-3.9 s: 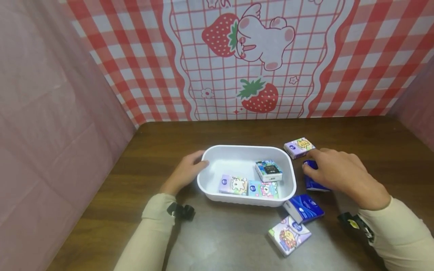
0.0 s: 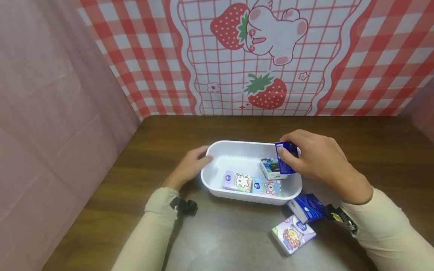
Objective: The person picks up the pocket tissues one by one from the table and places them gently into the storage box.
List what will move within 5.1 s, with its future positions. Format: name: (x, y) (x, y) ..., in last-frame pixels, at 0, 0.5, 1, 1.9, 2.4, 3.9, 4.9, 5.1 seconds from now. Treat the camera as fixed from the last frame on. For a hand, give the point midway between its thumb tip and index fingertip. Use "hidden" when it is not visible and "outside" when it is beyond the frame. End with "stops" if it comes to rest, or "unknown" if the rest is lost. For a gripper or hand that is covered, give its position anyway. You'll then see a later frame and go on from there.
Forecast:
dark blue tissue pack: (288, 158) (278, 158) (274, 158) (257, 158) (252, 163) stops
right hand: (284, 146) (275, 148) (271, 152) (268, 155) (269, 162) (294, 144) (304, 146) (304, 147)

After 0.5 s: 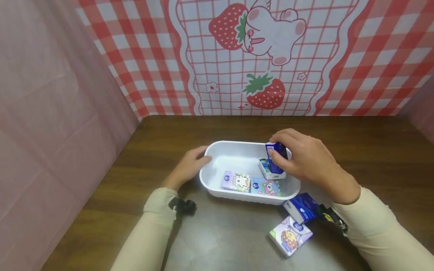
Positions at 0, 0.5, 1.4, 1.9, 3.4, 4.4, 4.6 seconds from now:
dark blue tissue pack: (277, 158) (272, 158) (256, 158) (250, 163) stops
right hand: (274, 148) (270, 152) (267, 155) (267, 162) (292, 144) (302, 146) (302, 147)

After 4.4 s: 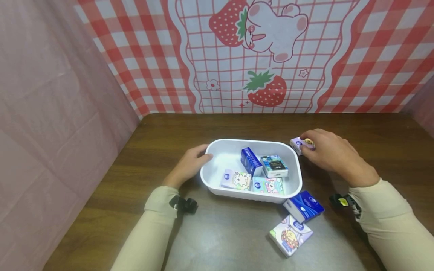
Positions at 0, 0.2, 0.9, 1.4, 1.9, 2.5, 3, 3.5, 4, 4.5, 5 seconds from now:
lilac tissue pack with yellow cartoon: (302, 145) (302, 145) (301, 146) (300, 145) (302, 146) (303, 149) (305, 150) (312, 150) stops

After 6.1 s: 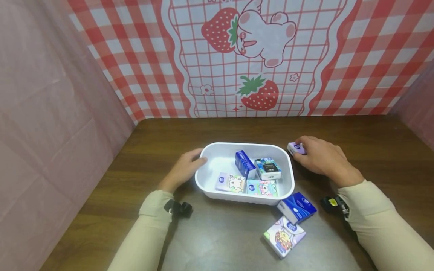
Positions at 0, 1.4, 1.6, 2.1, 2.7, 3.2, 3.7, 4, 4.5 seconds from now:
lilac tissue pack with yellow cartoon: (298, 149) (297, 145) (297, 144) (297, 140) (295, 139) (293, 139) (290, 137) (289, 137) (284, 137)
right hand: (297, 149) (298, 143) (298, 142) (299, 138) (297, 137) (294, 137) (293, 136) (291, 136) (286, 136)

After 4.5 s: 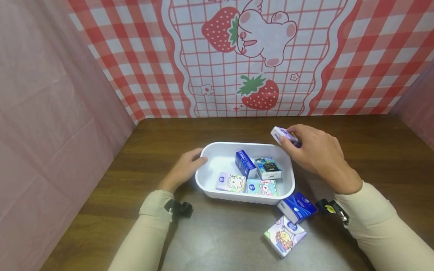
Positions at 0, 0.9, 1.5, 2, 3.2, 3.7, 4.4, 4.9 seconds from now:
lilac tissue pack with yellow cartoon: (285, 136) (275, 141) (265, 151) (260, 157) (258, 163) (256, 163) (253, 168) (253, 172)
right hand: (287, 136) (277, 142) (268, 152) (262, 159) (261, 166) stops

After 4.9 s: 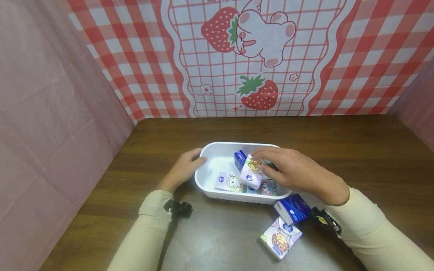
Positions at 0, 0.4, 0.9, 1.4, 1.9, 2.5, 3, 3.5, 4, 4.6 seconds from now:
right hand: (259, 165) (259, 164) (263, 166) (272, 166) (277, 169) (279, 187) (280, 197) (289, 201) (293, 205) (294, 211)

